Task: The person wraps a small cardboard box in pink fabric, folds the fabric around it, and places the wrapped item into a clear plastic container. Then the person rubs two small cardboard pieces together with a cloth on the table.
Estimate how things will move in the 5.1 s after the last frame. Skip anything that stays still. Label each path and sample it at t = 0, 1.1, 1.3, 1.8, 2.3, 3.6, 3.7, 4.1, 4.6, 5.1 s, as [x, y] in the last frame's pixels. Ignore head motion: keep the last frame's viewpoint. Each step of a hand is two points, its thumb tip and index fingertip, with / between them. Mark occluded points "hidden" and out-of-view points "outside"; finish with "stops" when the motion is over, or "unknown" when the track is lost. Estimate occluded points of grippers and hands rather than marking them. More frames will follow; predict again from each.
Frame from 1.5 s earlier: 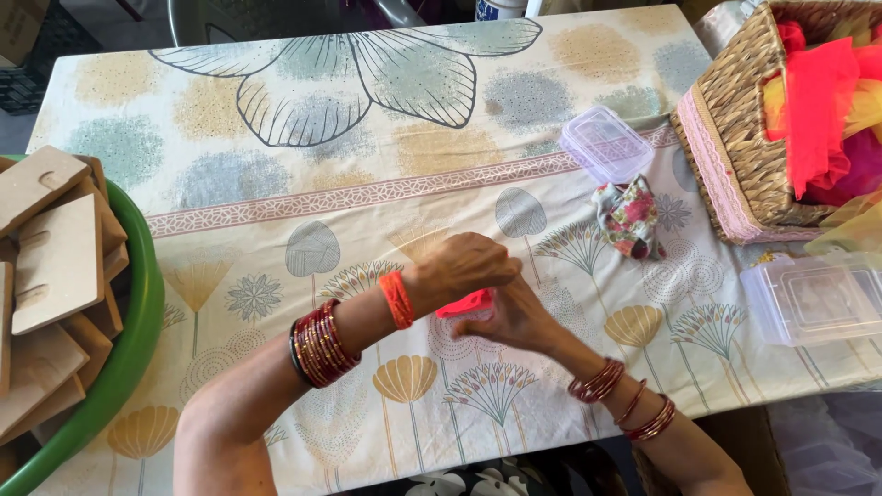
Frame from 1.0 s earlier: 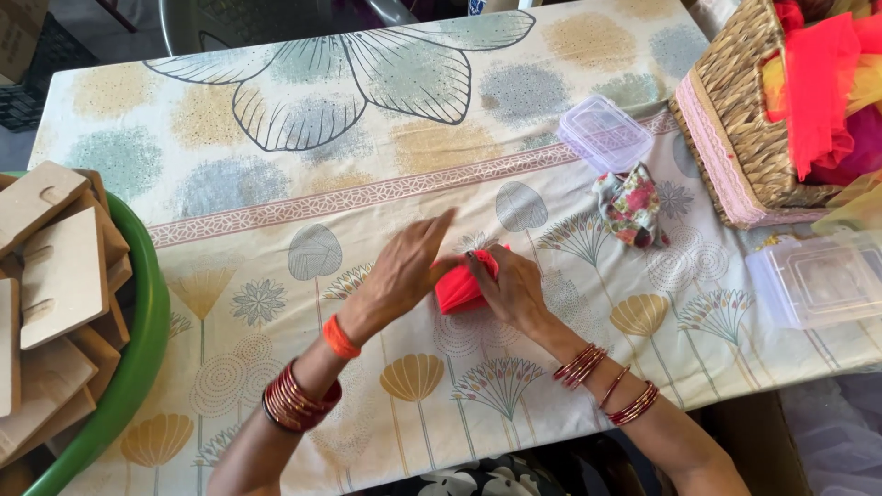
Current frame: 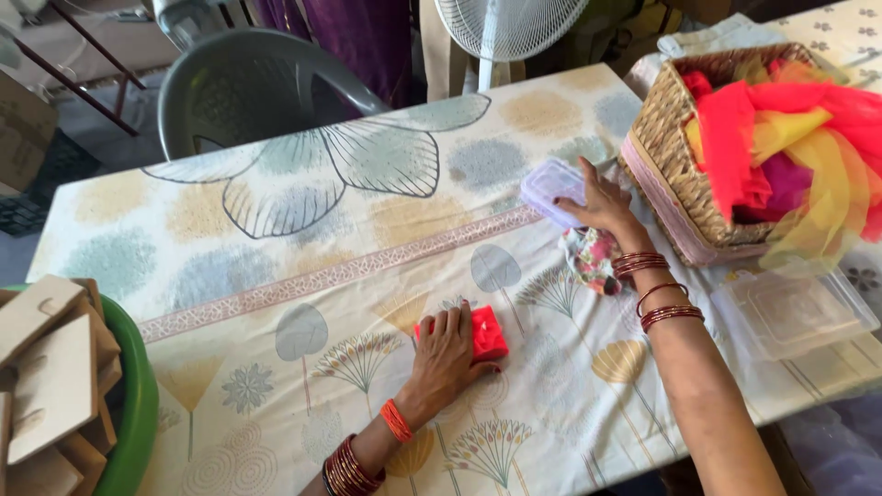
small box wrapped in pink fabric: [469, 335] [359, 325] [356, 330] [340, 326] [336, 317] [433, 319] [434, 320] [425, 322] stops
small clear plastic container: [557, 192] [418, 292] [418, 292] [418, 292] [418, 295] [418, 324] [419, 323] [406, 330] [410, 330] [405, 324]
floral cloth: [591, 259] [550, 322] [505, 351] [516, 323] [476, 297] [463, 299] [465, 299] [469, 321] [482, 357] [477, 365]
left hand: [500, 371]/[462, 301] [347, 310]/[380, 298] [350, 322]/[379, 301] [330, 324]/[364, 295] [322, 317]/[337, 300] [434, 311]/[448, 279] [436, 311]/[448, 292] [425, 346]/[444, 332] [376, 331]/[365, 296] [396, 327]/[385, 290]
right hand: [560, 207]/[584, 154] [475, 311]/[457, 300] [463, 300]/[441, 272] [512, 343]/[497, 295] [467, 291]/[455, 271] [446, 282]/[449, 270] [446, 281]/[450, 270] [454, 305]/[453, 293] [471, 347]/[458, 342] [464, 352]/[451, 339]

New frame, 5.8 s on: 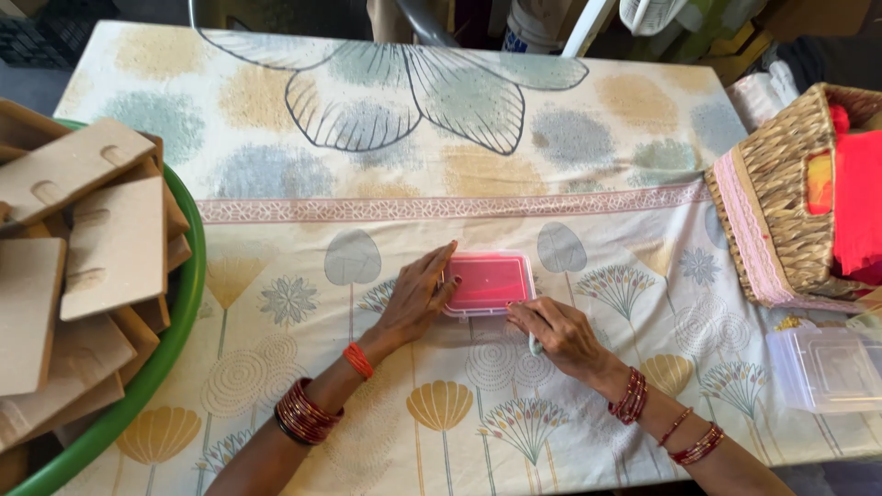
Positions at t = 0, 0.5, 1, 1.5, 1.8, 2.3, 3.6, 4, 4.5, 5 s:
small box wrapped in pink fabric: [485, 281] [466, 198] [388, 81] [357, 63] [378, 60] stops
small clear plastic container: [487, 284] [465, 199] [388, 82] [357, 65] [378, 62] stops
floral cloth: [535, 343] [511, 243] [415, 118] [385, 96] [383, 139] [419, 192] [478, 248] [530, 272] [529, 282] [535, 282]
flat slotted cardboard piece: [114, 247] [114, 247] [114, 247] [114, 247] [114, 247] [114, 247] [169, 217] [149, 125] [145, 140] [176, 133]
thick rounded cardboard piece: hidden outside outside outside outside outside outside [16, 115] [47, 117] [42, 116]
left hand: [457, 281]/[450, 241] [414, 249]/[407, 230] [489, 333]/[485, 297] [493, 334]/[485, 305] [489, 330]/[485, 298] [467, 314]/[466, 288] [212, 263]/[187, 172] [146, 104]/[120, 37] [111, 139]/[99, 119] [205, 165]/[130, 140]
right hand: [516, 322]/[510, 308] [491, 228]/[493, 210] [408, 105]/[407, 91] [381, 86]/[378, 74] [344, 100]/[361, 67] [425, 198]/[426, 154] [495, 236]/[481, 223] [553, 257]/[541, 248] [550, 266]/[539, 256] [558, 270]/[546, 253]

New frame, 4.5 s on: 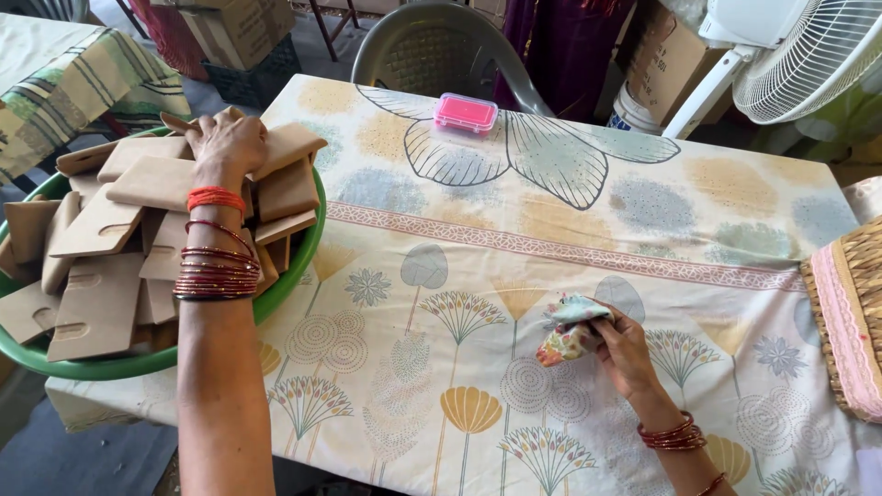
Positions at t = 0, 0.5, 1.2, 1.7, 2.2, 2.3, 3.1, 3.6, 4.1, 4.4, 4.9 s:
floral cloth: [572, 328] [577, 328] [649, 305] [647, 309] [529, 293] [515, 299] [515, 289] [515, 299] [525, 303] [570, 285] [553, 298]
flat slotted cardboard piece: [283, 147] [307, 145] [625, 278] [620, 283] [596, 258] stops
thick rounded cardboard piece: [232, 127] [229, 126] [595, 270] [590, 260] [551, 276] [544, 283] [536, 273] [532, 272] [545, 281] [549, 301] [553, 293]
left hand: [263, 145]/[260, 131] [316, 171]/[274, 148] [612, 300]/[591, 244] [606, 277]/[585, 237] [530, 274]/[558, 283] [530, 276]/[554, 282] [533, 288]/[553, 269] [525, 299]/[543, 281] [523, 300]/[551, 288] [536, 303]/[559, 295] [539, 304]/[570, 304]
right hand: [596, 316]/[586, 305] [602, 321]/[593, 302] [678, 299]/[680, 281] [678, 303]/[682, 280] [530, 323]/[534, 288] [524, 322]/[528, 282] [514, 322]/[529, 280] [517, 323]/[533, 281] [532, 324]/[552, 280] [556, 315]/[583, 272] [547, 315]/[568, 278]

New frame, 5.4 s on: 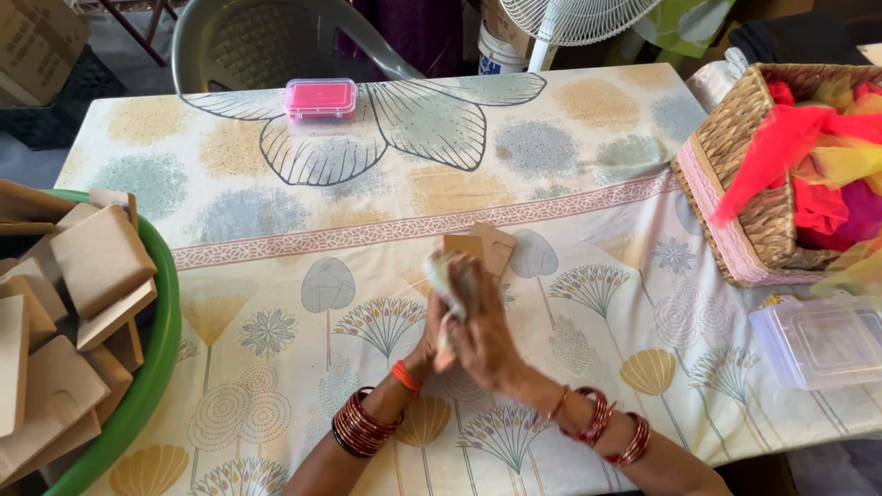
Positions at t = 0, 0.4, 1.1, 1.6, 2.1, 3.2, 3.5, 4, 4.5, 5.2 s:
floral cloth: [449, 291] [482, 262] [453, 288] [471, 265] [484, 256] [485, 273] [509, 246] [498, 243] [486, 243] [468, 255]
thick rounded cardboard piece: [463, 259] [468, 283] hidden hidden [468, 294] [456, 268] [490, 319] [482, 305] [468, 292] [470, 305]
left hand: [450, 290]/[469, 263] [459, 288]/[480, 270] [452, 305]/[470, 274] [451, 290]/[470, 273] [450, 285]/[473, 276] [446, 272]/[435, 247] [474, 297]/[492, 278] [467, 290]/[484, 268] [448, 276]/[481, 264] [456, 278]/[484, 264]
right hand: [459, 307]/[469, 257] [480, 284]/[491, 238] [460, 301]/[466, 251] [469, 298]/[481, 246] [485, 276]/[487, 235] [497, 300]/[473, 284] [503, 283]/[501, 248] [492, 272]/[497, 233] [486, 270]/[491, 234] [461, 287]/[461, 252]

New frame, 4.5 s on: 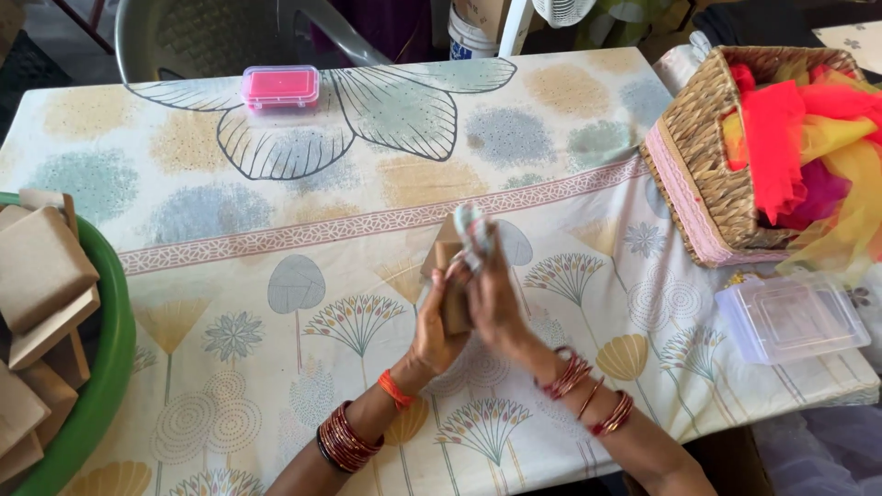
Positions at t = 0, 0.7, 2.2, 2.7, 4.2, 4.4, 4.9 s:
floral cloth: [471, 240] [454, 252] [507, 228] [493, 243] [435, 297] [505, 255] [507, 244]
thick rounded cardboard piece: [453, 289] [456, 303] [470, 284] [467, 289] [444, 259] [469, 291] [470, 284]
right hand: [472, 268]/[476, 230] [446, 285]/[446, 249] [485, 246]/[500, 214] [474, 266]/[490, 229] [445, 308]/[440, 267] [482, 274]/[488, 233] [490, 262]/[505, 227]

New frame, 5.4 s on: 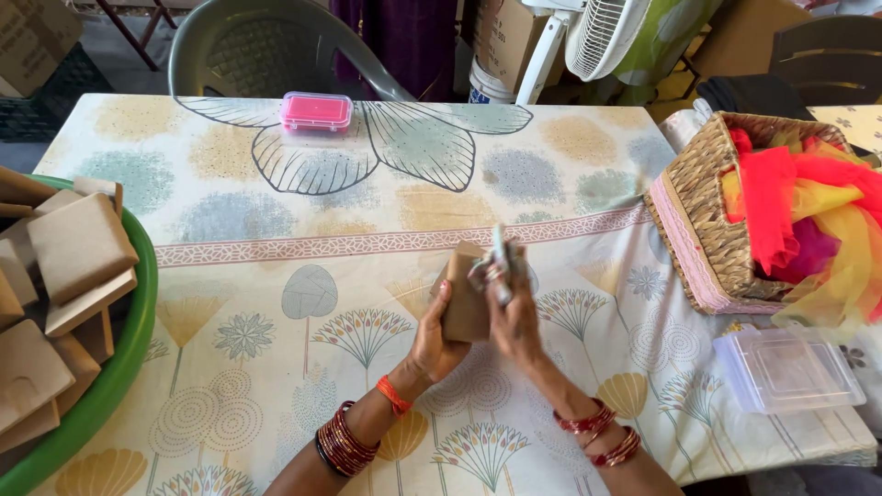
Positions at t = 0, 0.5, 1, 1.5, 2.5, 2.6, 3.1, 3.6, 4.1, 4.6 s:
floral cloth: [496, 265] [473, 283] [457, 288] [450, 297] [471, 298] [468, 298] [461, 299] [469, 292] [455, 308] [464, 293]
thick rounded cardboard piece: [466, 296] [454, 297] [439, 287] [434, 282] [436, 277] [434, 276] [418, 264] [437, 278] [411, 262] [452, 298]
left hand: [441, 282]/[471, 279] [438, 280]/[471, 280] [425, 277]/[460, 270] [419, 275]/[447, 273] [449, 291]/[427, 257] [446, 288]/[421, 256] [419, 286]/[396, 251] [437, 301]/[414, 263] [407, 285]/[390, 252] [453, 298]/[463, 276]
right hand: [487, 285]/[500, 249] [473, 302]/[482, 264] [455, 310]/[469, 267] [455, 314]/[469, 270] [474, 313]/[469, 287] [472, 314]/[460, 298] [468, 308]/[457, 289] [469, 308]/[469, 279] [468, 314]/[452, 306] [475, 324]/[469, 280]

